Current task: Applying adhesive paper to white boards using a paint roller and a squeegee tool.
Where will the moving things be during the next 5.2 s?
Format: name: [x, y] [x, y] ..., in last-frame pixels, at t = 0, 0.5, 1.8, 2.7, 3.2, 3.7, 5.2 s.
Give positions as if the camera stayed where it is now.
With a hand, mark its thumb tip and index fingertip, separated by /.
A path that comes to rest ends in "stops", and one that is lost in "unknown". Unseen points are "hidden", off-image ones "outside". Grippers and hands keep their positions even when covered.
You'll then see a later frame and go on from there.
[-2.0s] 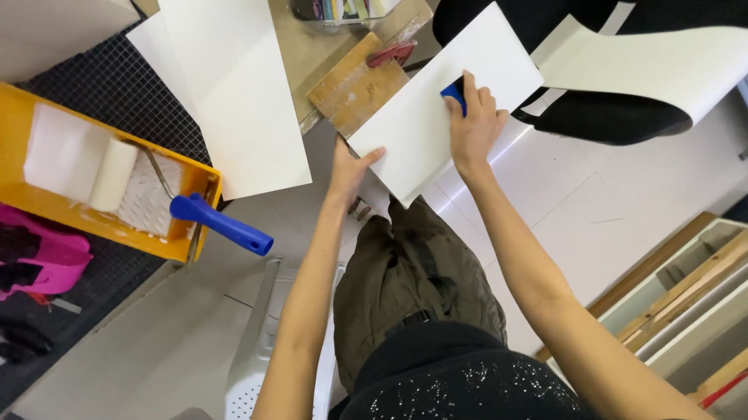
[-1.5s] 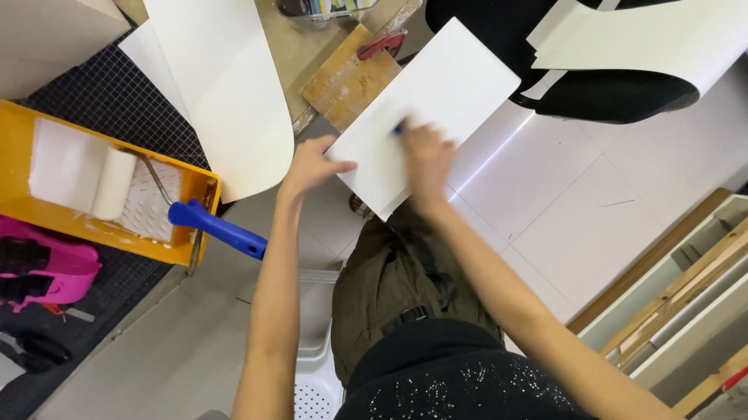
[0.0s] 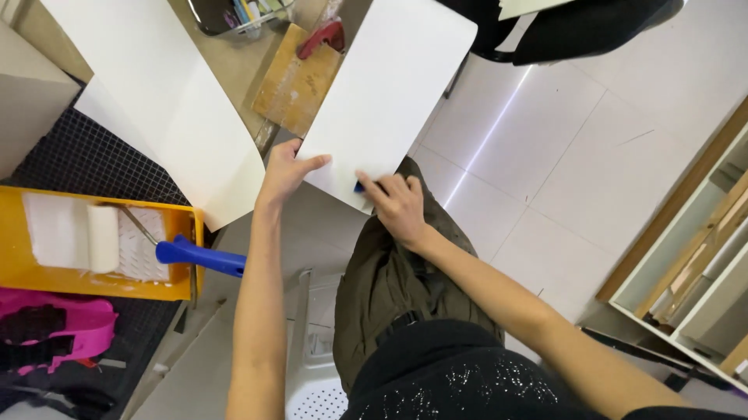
blue squeegee: [360, 186] [422, 129] [352, 91] [346, 142] [417, 107] [373, 173] [349, 54]
white paper strip: [383, 99] [388, 99] [350, 152] [357, 145] [358, 144] [359, 141] [355, 160]
beige board box: [383, 99] [388, 99] [350, 152] [357, 145] [358, 144] [359, 141] [355, 160]
left hand: [331, 159]/[319, 155] [330, 158]/[319, 156] [333, 166]/[312, 159] [335, 167]/[312, 158] [335, 167]/[309, 158] [337, 164]/[276, 123] [381, 129]/[343, 59]
right hand: [374, 178]/[373, 159] [420, 126]/[420, 122] [357, 103]/[353, 83] [369, 136]/[356, 126] [416, 130]/[405, 114] [384, 168]/[387, 155] [354, 66]/[339, 61]

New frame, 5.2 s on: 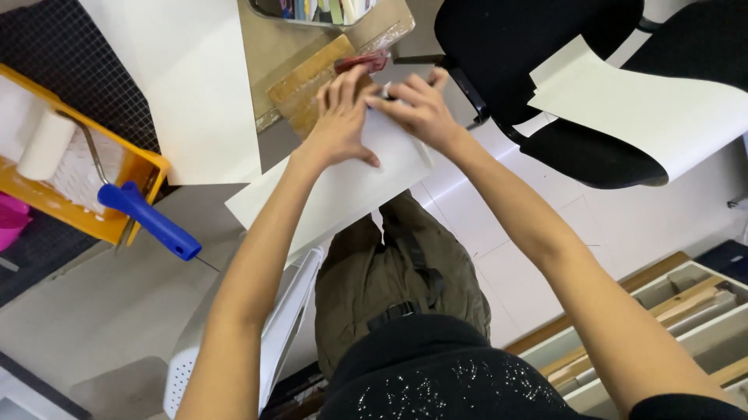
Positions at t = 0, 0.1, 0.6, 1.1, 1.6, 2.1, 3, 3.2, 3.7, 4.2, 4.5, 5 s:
blue squeegee: [385, 92] [379, 94] [386, 117] [369, 115] [321, 147] [356, 119] [311, 157] [318, 150] [301, 163] [337, 137] [356, 122] [316, 154]
white paper strip: [345, 181] [349, 177] [321, 173] [328, 183] [318, 185] [325, 180] [383, 143] [376, 159] [406, 129] [398, 133] [400, 119] [393, 132]
beige board box: [345, 181] [349, 177] [321, 173] [328, 183] [318, 185] [325, 180] [367, 159] [376, 159] [406, 129] [398, 133] [400, 119] [388, 136]
left hand: [381, 165]/[377, 87] [384, 160]/[352, 91] [395, 174]/[405, 158] [398, 178]/[423, 162] [380, 193]/[391, 172] [285, 218]/[240, 212] [331, 190]/[280, 194] [342, 184]/[292, 187] [368, 171]/[311, 167] [291, 156]/[326, 138] [291, 143]/[346, 133] [290, 137]/[347, 142]
right hand: [384, 103]/[372, 96] [385, 104]/[377, 95] [388, 119]/[377, 113] [371, 110]/[351, 105] [329, 140]/[304, 137] [363, 118]/[338, 109] [315, 160]/[297, 147] [325, 153]/[305, 138] [306, 167]/[285, 152] [343, 145]/[338, 121] [351, 138]/[356, 115] [325, 157]/[326, 137]

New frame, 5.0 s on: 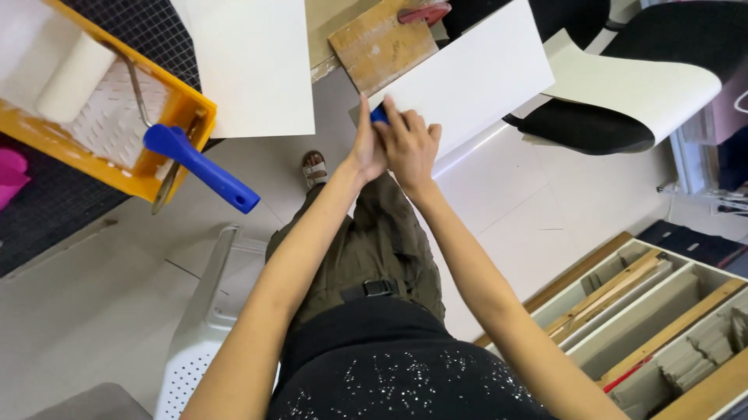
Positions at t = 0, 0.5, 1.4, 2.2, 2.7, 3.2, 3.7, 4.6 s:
blue squeegee: [379, 113] [383, 141] [477, 75] [501, 65] [426, 140] [418, 163] [407, 163] [440, 77]
white paper strip: [467, 87] [467, 87] [446, 99] [461, 90] [465, 88] [466, 86] [436, 107] [396, 129]
beige board box: [462, 91] [461, 91] [446, 99] [461, 90] [465, 88] [466, 86] [436, 107] [396, 129]
left hand: [360, 92]/[411, 101] [380, 86]/[402, 127] [348, 102]/[392, 96] [368, 95]/[400, 92] [402, 106]/[388, 94] [409, 118]/[387, 98] [366, 148]/[334, 141] [356, 150]/[330, 132]
right hand: [387, 117]/[393, 94] [396, 137]/[381, 135] [463, 89]/[475, 64] [482, 84]/[498, 64] [421, 148]/[434, 137] [419, 157]/[445, 156] [411, 162]/[428, 149] [439, 93]/[449, 67]

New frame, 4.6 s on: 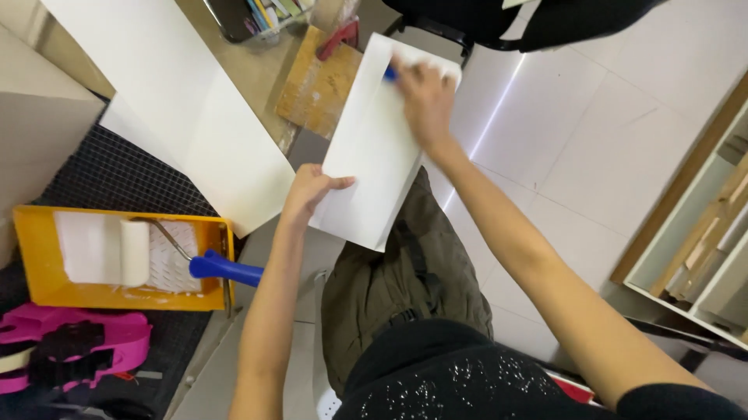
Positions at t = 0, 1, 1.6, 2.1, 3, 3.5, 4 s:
blue squeegee: [390, 73] [378, 179] [444, 106] [412, 75] [447, 118] [476, 77] [501, 42]
white paper strip: [380, 142] [367, 146] [357, 151] [363, 154] [365, 160] [393, 111] [410, 94]
beige board box: [380, 142] [388, 142] [388, 142] [390, 130] [386, 119] [395, 101] [407, 101]
left hand: [355, 181]/[325, 178] [357, 185]/[345, 186] [347, 188]/[327, 187] [418, 126]/[365, 69] [434, 148]/[384, 121] [418, 162]/[374, 151] [395, 171]/[372, 166]
right hand: [401, 86]/[392, 61] [399, 172]/[395, 161] [440, 112]/[456, 95] [423, 64]/[415, 64] [437, 92]/[435, 106] [469, 39]/[461, 62] outside/[468, 16]

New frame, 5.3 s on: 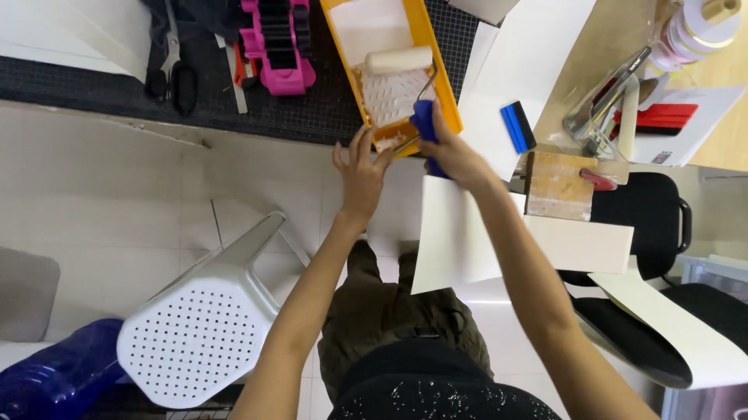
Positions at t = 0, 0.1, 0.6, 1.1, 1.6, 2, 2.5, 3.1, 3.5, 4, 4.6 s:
paint roller with blue handle: [423, 108] [429, 96] [422, 87] [439, 129] [622, 192] [738, 263] [648, 250] [623, 256] [627, 250] [669, 246] [677, 241]
white paper strip: [456, 237] [456, 237] [456, 237] [456, 237] [456, 237] [456, 237] [470, 203] [486, 217] [488, 211] [499, 221] [504, 221]
beige board box: [575, 245] [575, 245] [575, 245] [575, 245] [575, 245] [575, 245] [576, 244] [599, 264] [593, 256] [617, 261] [633, 256]
left hand: [391, 160]/[390, 151] [393, 157]/[391, 152] [395, 159]/[394, 151] [399, 158]/[399, 153] [452, 264]/[451, 268] [529, 274]/[498, 261] [504, 254]/[499, 241] [510, 256]/[501, 237] [510, 257]/[499, 240] [550, 260]/[514, 250] [566, 258]/[525, 253]
right hand: [420, 145]/[433, 101] [431, 123]/[444, 85] [423, 112]/[418, 86] [434, 138]/[425, 115] [644, 233]/[637, 172] outside/[739, 262] [689, 266]/[653, 255] [663, 270]/[630, 259] [666, 267]/[636, 256] [698, 257]/[677, 251] [708, 253]/[693, 245]

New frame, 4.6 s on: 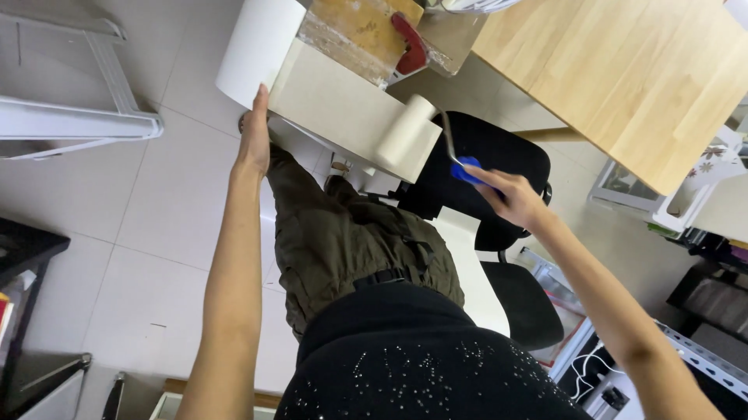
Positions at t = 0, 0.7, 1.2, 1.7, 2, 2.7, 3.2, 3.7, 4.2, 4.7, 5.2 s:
paint roller with blue handle: [460, 167] [468, 181] [410, 152] [486, 209] [366, 132] [413, 146] [468, 168] [466, 143] [470, 121] outside outside
white paper strip: [261, 49] [260, 54] [260, 57] [258, 52] [261, 53] [258, 50] [257, 51] [254, 47] [260, 56] [265, 56] [249, 28]
beige board box: [345, 111] [344, 112] [344, 111] [333, 113] [325, 116] [312, 111] [329, 106] [352, 98] [360, 109] [341, 110] [352, 108]
left hand: [264, 86]/[264, 97] [259, 88]/[261, 86] [231, 92]/[265, 78] [207, 88]/[270, 78] [205, 84]/[264, 73] [198, 82]/[270, 77] [210, 83]/[271, 70] [221, 79]/[274, 69] [274, 109]/[285, 98] [312, 142]/[309, 115] [340, 165]/[383, 99]
right hand: [482, 189]/[468, 171] [483, 204]/[470, 182] [429, 181]/[406, 155] [506, 232]/[485, 199] [394, 157]/[366, 127] [433, 165]/[408, 136] [487, 184]/[469, 166] [491, 171]/[475, 149] [470, 175]/[482, 130] outside [231, 79]/[256, 37]

